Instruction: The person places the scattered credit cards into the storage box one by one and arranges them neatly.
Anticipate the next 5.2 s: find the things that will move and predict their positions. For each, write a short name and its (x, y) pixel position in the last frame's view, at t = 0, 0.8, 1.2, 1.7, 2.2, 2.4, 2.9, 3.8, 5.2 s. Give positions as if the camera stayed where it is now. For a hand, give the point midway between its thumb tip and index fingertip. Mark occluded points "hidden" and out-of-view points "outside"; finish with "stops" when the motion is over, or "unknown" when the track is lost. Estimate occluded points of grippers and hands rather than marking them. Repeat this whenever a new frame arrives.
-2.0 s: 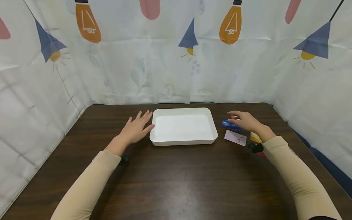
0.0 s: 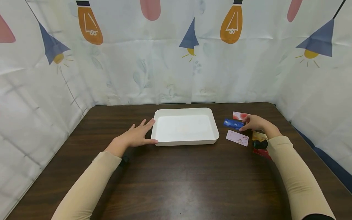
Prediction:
blue VIP credit card: (234, 124) (233, 124) (232, 124) (233, 122) (232, 116) (231, 114) (225, 112) (203, 113) (182, 118)
right hand: (238, 128) (238, 126) (236, 121) (237, 119) (238, 113) (236, 113) (230, 110) (208, 112) (186, 116)

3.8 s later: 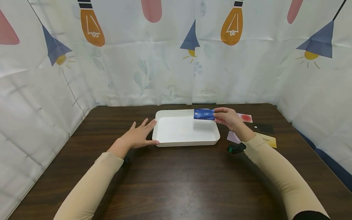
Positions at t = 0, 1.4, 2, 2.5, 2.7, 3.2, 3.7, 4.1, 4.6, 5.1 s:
blue VIP credit card: (204, 114) (183, 119) (176, 121) (173, 120) stops
right hand: (209, 113) (187, 117) (179, 117) (176, 117) (174, 118) (173, 117) (171, 116) (172, 117) (172, 117) (170, 120)

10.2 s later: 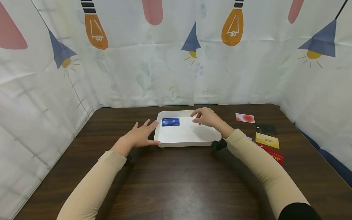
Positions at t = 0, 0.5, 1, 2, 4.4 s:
right hand: (187, 119) (197, 115) (211, 111) (242, 113) (251, 118)

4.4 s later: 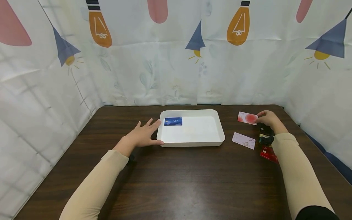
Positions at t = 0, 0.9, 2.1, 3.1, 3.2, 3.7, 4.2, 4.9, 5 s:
pink card with red circles: (247, 119) (248, 118) (241, 112) (218, 115) (214, 116) (200, 122) (191, 121) (182, 123) (181, 123)
right hand: (255, 118) (255, 117) (248, 111) (224, 113) (220, 114) (206, 119) (197, 119) (187, 119) (186, 119)

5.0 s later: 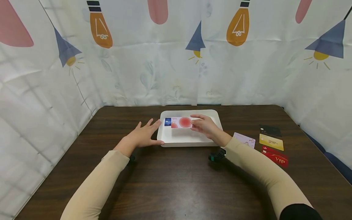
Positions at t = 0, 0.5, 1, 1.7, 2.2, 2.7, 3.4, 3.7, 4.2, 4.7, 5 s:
pink card with red circles: (181, 123) (178, 123) (175, 127) (173, 128) stops
right hand: (186, 119) (182, 120) (179, 124) (176, 124) (174, 127) (173, 130) stops

